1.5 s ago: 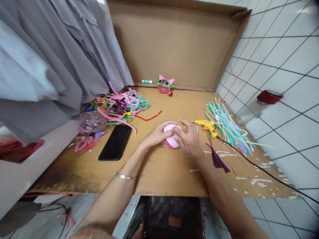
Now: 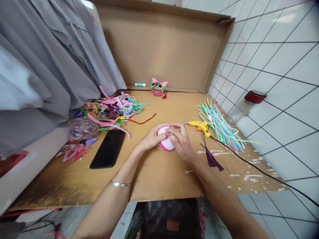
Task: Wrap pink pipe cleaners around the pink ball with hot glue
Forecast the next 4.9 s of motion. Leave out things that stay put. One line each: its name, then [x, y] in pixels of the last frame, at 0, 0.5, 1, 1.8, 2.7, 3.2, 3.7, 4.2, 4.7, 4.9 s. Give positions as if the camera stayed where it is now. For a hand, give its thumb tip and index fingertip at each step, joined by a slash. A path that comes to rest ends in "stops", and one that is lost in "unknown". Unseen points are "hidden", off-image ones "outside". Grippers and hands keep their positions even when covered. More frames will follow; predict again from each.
right hand: [171, 137]/[164, 131] [171, 137]/[164, 129] [176, 133]/[168, 127] [182, 127]/[174, 125] [174, 133]/[165, 131] [181, 127]/[172, 128] [175, 132]/[166, 131] [177, 131]/[169, 131] [195, 126]/[202, 125] [196, 127]/[205, 125]

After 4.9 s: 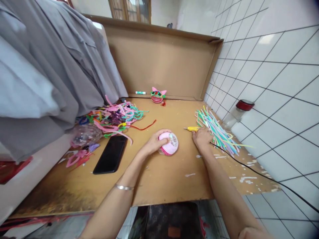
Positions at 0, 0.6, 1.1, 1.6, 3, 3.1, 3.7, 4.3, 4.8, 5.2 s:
yellow hot glue gun: [195, 129] [197, 129] [189, 122] [185, 126] [185, 126] [185, 126] [187, 124] [194, 129] [193, 131] [193, 131]
left hand: [169, 141]/[171, 133] [169, 142]/[170, 134] [168, 138]/[168, 131] [166, 135]/[165, 129] [165, 135]/[165, 129] [165, 135]/[165, 129] [166, 135]/[165, 129] [166, 137]/[166, 130] stops
right hand: [194, 132]/[202, 130] [195, 133]/[202, 132] [190, 128]/[193, 126] [187, 131]/[191, 129] [186, 131]/[189, 131] [186, 132]/[189, 131] [188, 130]/[192, 130] [194, 133]/[199, 132] [179, 133]/[177, 132] [172, 139]/[169, 140]

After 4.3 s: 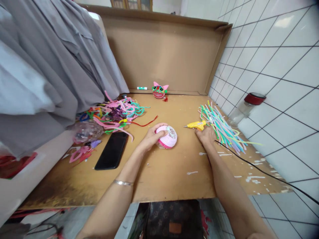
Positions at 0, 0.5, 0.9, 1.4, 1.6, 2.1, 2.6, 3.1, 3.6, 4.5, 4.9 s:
right hand: [197, 129]/[202, 128] [181, 129]/[179, 128] [173, 136]/[171, 136] [174, 137]/[169, 137] [173, 136]/[168, 136] [172, 135]/[170, 137] [186, 125]/[185, 126] [173, 133]/[174, 134] [171, 133]/[175, 132] [171, 135]/[178, 130] [171, 136]/[177, 130]

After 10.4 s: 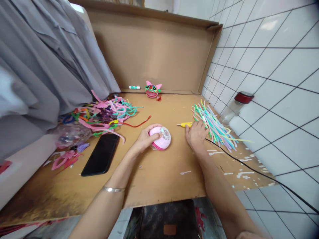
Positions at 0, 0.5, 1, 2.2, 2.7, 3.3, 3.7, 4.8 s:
yellow hot glue gun: [188, 125] [189, 124] [181, 122] [178, 125] stops
right hand: [186, 126]/[189, 124] [189, 128]/[196, 127] [183, 128]/[187, 120] [180, 131]/[183, 124] stops

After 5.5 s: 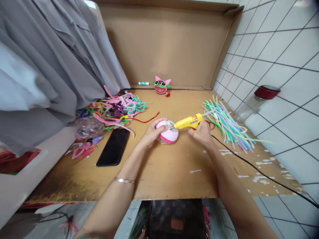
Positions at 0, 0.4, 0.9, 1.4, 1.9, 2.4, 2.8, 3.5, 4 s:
yellow hot glue gun: [189, 122] [196, 118] [203, 119] [205, 124] stops
right hand: [189, 128]/[191, 123] [193, 124]/[198, 118] [203, 124]/[208, 119] [198, 121]/[195, 121] [178, 132]/[171, 132] [177, 133]/[169, 132] [174, 135]/[169, 132] [172, 136]/[170, 133] [172, 137]/[169, 133]

